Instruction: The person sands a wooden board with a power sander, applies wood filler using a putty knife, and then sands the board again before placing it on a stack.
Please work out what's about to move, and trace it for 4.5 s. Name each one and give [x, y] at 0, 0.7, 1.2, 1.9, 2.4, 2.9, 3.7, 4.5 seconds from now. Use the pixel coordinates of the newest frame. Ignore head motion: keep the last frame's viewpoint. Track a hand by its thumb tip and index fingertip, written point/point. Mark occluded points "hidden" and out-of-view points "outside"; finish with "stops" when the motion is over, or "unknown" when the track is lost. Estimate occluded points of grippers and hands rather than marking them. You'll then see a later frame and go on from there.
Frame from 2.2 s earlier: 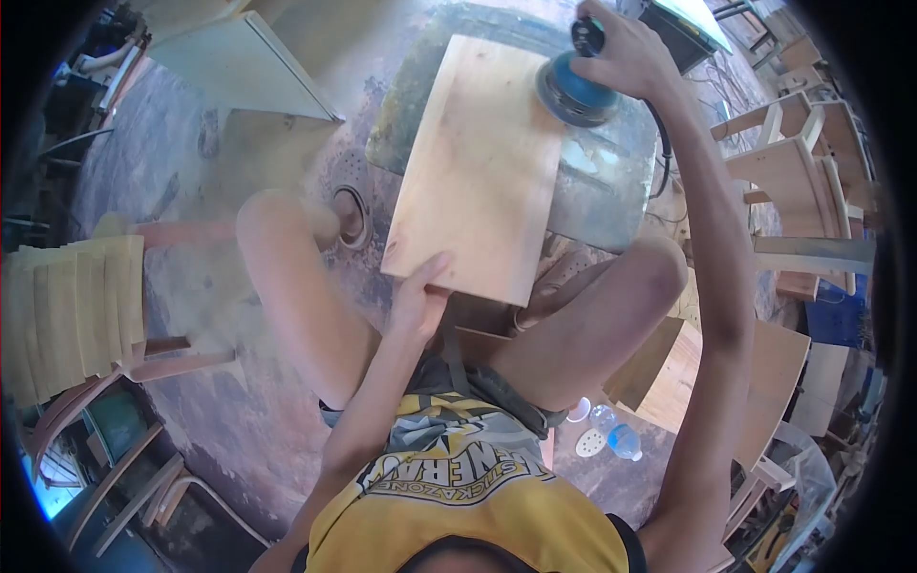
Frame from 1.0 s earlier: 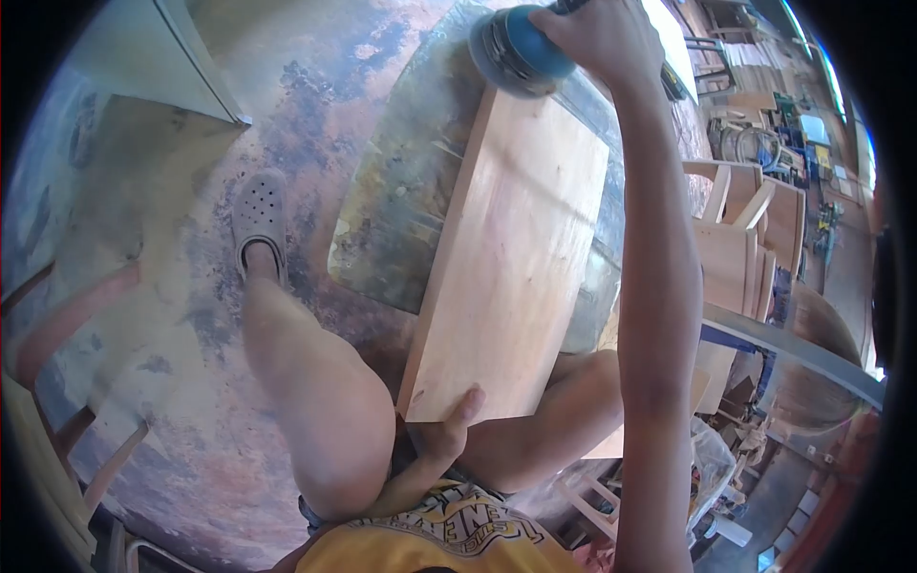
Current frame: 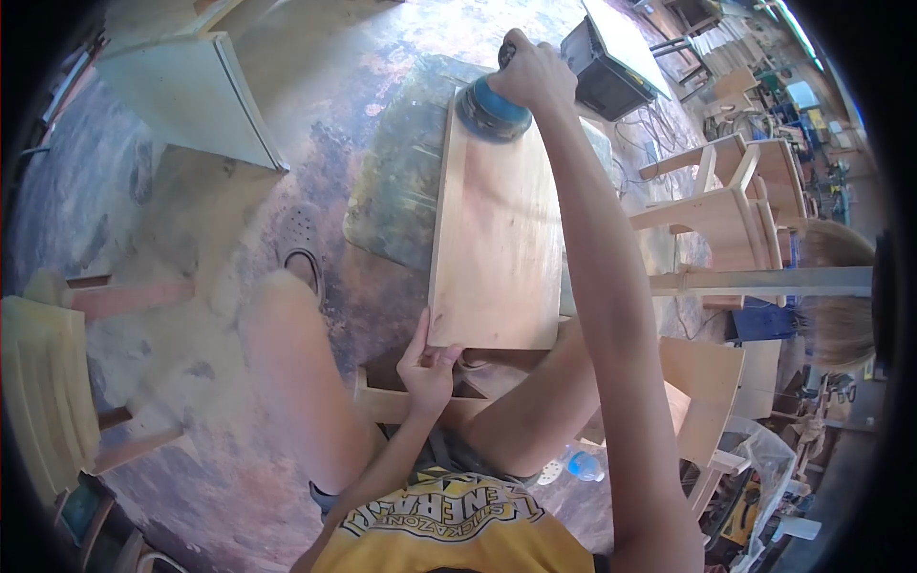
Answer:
light wooden board: [500, 222] [496, 208] [497, 208] [496, 192] [500, 199] [493, 216] stops
blue orbital power sander: [496, 103] [478, 98] [472, 102] [507, 98] [519, 177] [538, 132] [500, 79] [554, 104]
left hand: [452, 340]/[420, 307] [453, 305]/[421, 276] [451, 298]/[418, 271] [465, 291]/[426, 261] [462, 289]/[423, 260] [447, 322]/[411, 302] [460, 328]/[450, 322] [450, 337]/[427, 317]
right hand: [498, 75]/[508, 39] [496, 69]/[499, 45] [483, 69]/[490, 46] [525, 74]/[533, 58] [532, 151]/[543, 118] [563, 109]/[567, 86] [515, 49]/[521, 33] [569, 84]/[572, 67]

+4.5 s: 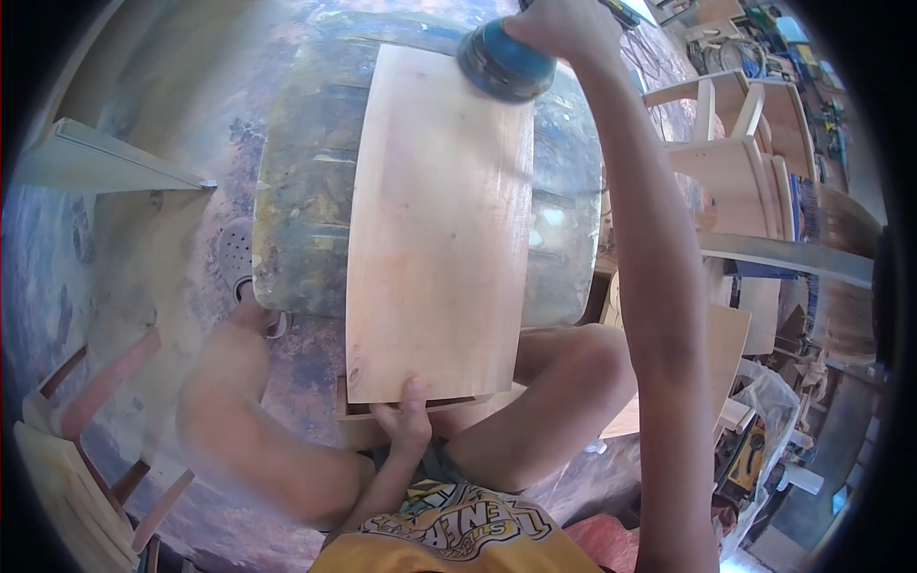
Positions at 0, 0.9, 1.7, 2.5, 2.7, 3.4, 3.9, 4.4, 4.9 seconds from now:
light wooden board: [441, 222] [444, 225] [439, 234] [441, 229] [444, 230] [439, 242] [436, 258] stops
blue orbital power sander: [509, 56] [508, 48] [528, 105] [532, 118] [529, 139] [503, 219] [492, 216] [531, 203] [530, 240]
left hand: [412, 380]/[384, 354] [422, 374]/[399, 351] [450, 392]/[402, 355] [426, 386]/[396, 354] [426, 387]/[436, 361] [427, 389]/[449, 362] [431, 389]/[452, 360] [428, 389]/[451, 364] [422, 392]/[449, 366]
right hand: [529, 25]/outside [522, 12]/outside [555, 59]/[559, 29] [551, 86]/[566, 48] [553, 105]/[564, 64] [538, 177]/[555, 146] [526, 178]/[550, 139] [546, 172]/[575, 138] [567, 210]/[587, 176]

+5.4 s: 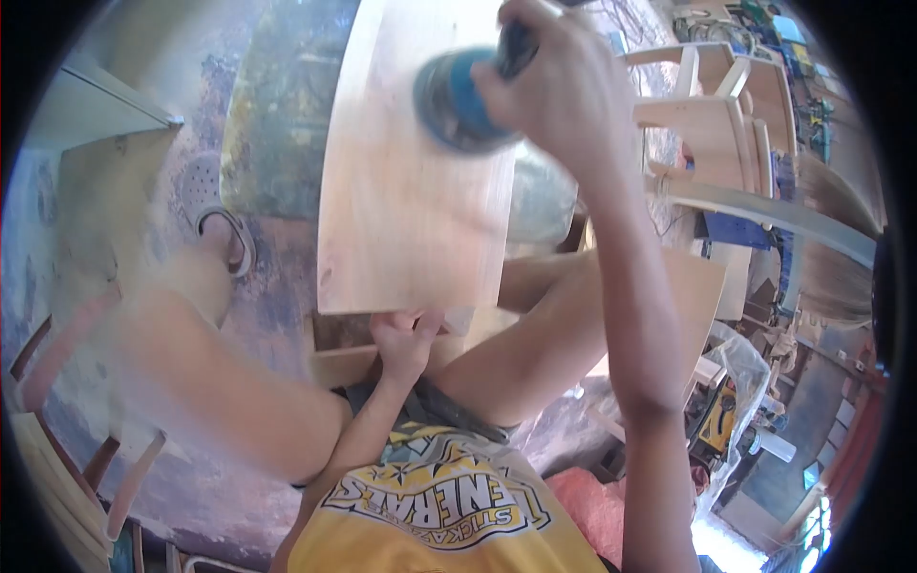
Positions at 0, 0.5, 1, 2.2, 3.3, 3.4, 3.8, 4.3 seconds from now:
light wooden board: [421, 143] [431, 130] [434, 133] [443, 99] [431, 154] [432, 152] [429, 156] [419, 105]
blue orbital power sander: [473, 96] [503, 10] outside [393, 51] [325, 139] [325, 144] [313, 158] [363, 184]
left hand: [435, 308]/[407, 275] [427, 302]/[393, 278] [425, 307]/[390, 272] [414, 221]/[336, 181] [376, 210]/[336, 190] stops
right hand: [500, 68]/[519, 28] outside outside [403, 10]/outside [347, 104]/[347, 34] [345, 118]/[349, 41] [334, 121]/[341, 44] [393, 150]/[405, 80]

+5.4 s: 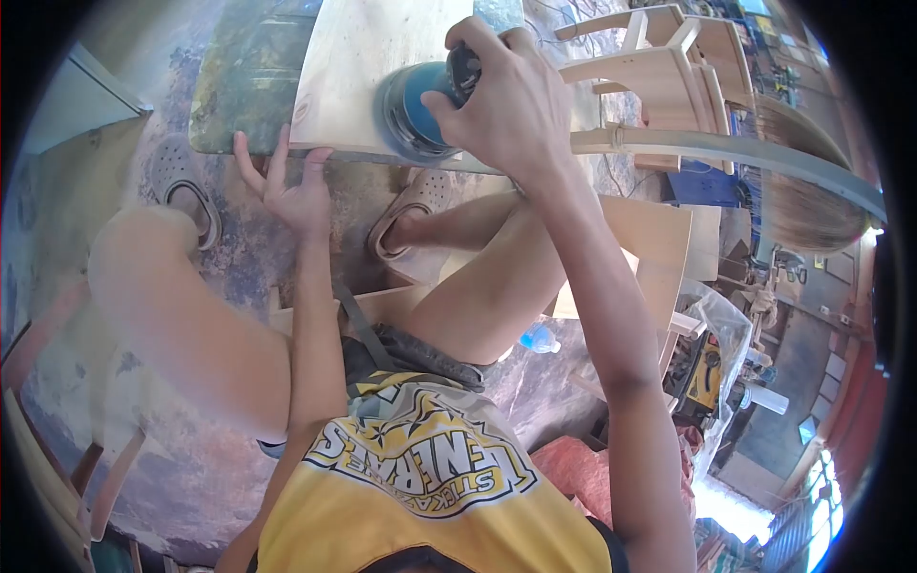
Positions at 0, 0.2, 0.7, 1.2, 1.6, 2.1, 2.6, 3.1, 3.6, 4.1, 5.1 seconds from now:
light wooden board: [381, 54] [396, 51] [397, 38] [388, 60] [402, 42] [398, 41] [384, 32] [378, 35] [377, 49] [368, 24] [391, 48]
blue orbital power sander: [427, 106] [457, 77] [463, 109] [460, 86] [478, 62] [475, 114] [410, 68] [384, 32] [346, 28] [287, 88] [457, 64]
right hand: [451, 83]/[467, 40] [471, 61]/[493, 26] [470, 87]/[492, 47] [490, 61]/[500, 29] [509, 36]/[506, 12] [492, 95]/[504, 54] [435, 53]/[437, 10] [408, 13]/outside [375, 8]/outside [318, 56]/[313, 1] [478, 41]/[492, 4]

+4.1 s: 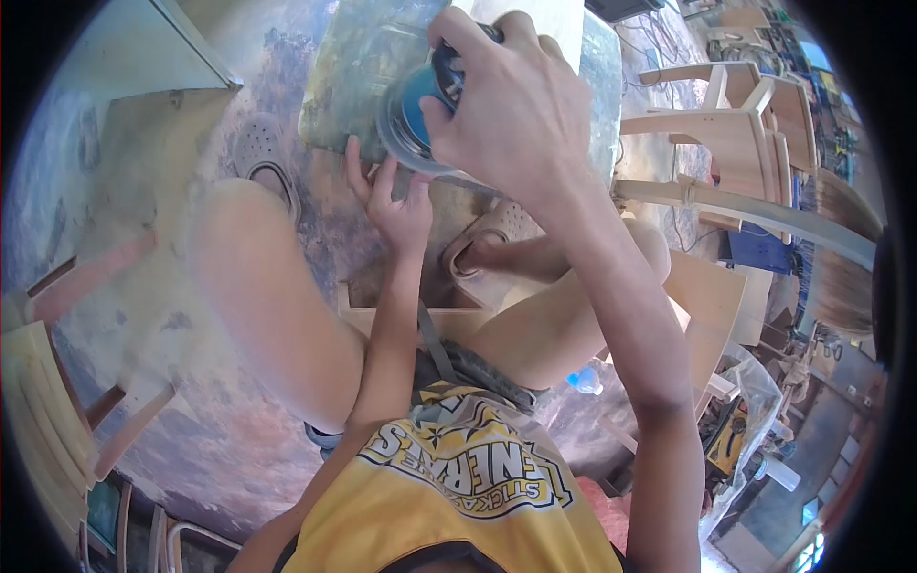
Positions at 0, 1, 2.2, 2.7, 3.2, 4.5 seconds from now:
light wooden board: [494, 57] [513, 86] [521, 75] [496, 89] [505, 73] [518, 61]
blue orbital power sander: [430, 113] [576, 118] [591, 55] [546, 82] [516, 66] [525, 21]
left hand: [435, 162]/[399, 140] [437, 162]/[398, 136] [425, 160]/[389, 138] [429, 164]/[392, 141] [436, 163]/[396, 138] [413, 170]/[399, 135]
right hand: [465, 90]/[467, 32] [597, 100]/[613, 67] [620, 43]/[624, 25] [578, 65]/[590, 34] [543, 39]/[556, 11] outside

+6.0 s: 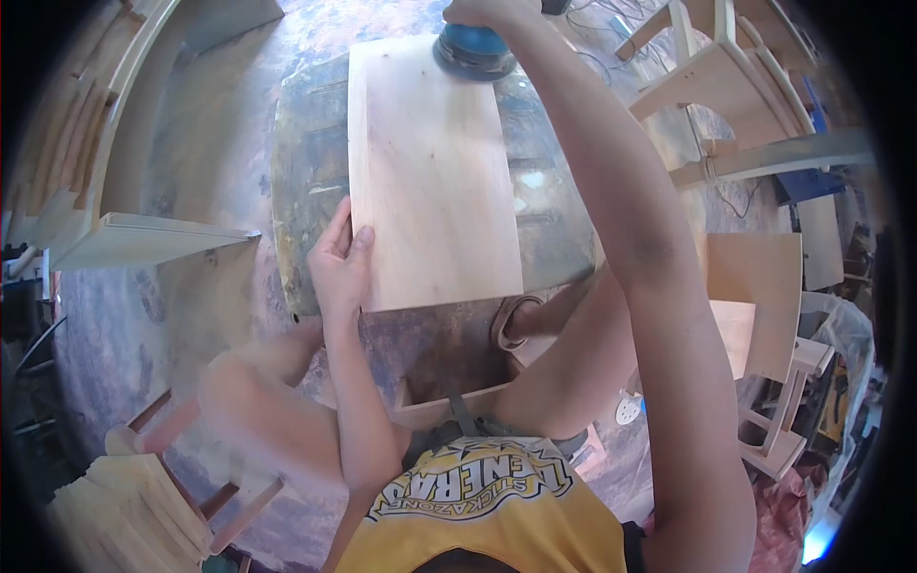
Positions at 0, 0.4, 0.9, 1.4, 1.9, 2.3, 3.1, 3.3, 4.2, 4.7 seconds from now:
light wooden board: [430, 169] [437, 180] [429, 193] [426, 185] [424, 176] [420, 157] [432, 180] [437, 187] [379, 247] [365, 229]
blue orbital power sander: [476, 44] [481, 153] [494, 295] [510, 252] [465, 130] [444, 27] [464, 187] [508, 270] [405, 184] [372, 67]
left hand: [370, 224]/[348, 196] [379, 281]/[347, 258] [387, 280]/[355, 278] [420, 260]/[360, 270] [423, 272]/[362, 282] [424, 275]/[360, 287] [422, 275]/[365, 276] [427, 280]/[368, 285] [400, 368]/[380, 349] [386, 370]/[374, 347]
right hand: [463, 7]/outside [460, 124]/[450, 70] [498, 269]/[480, 221] [505, 230]/[511, 165] [452, 93]/[453, 49] outside [460, 158]/[437, 109] [513, 251]/[489, 204] [396, 150]/[382, 106] [356, 36]/[355, 8]

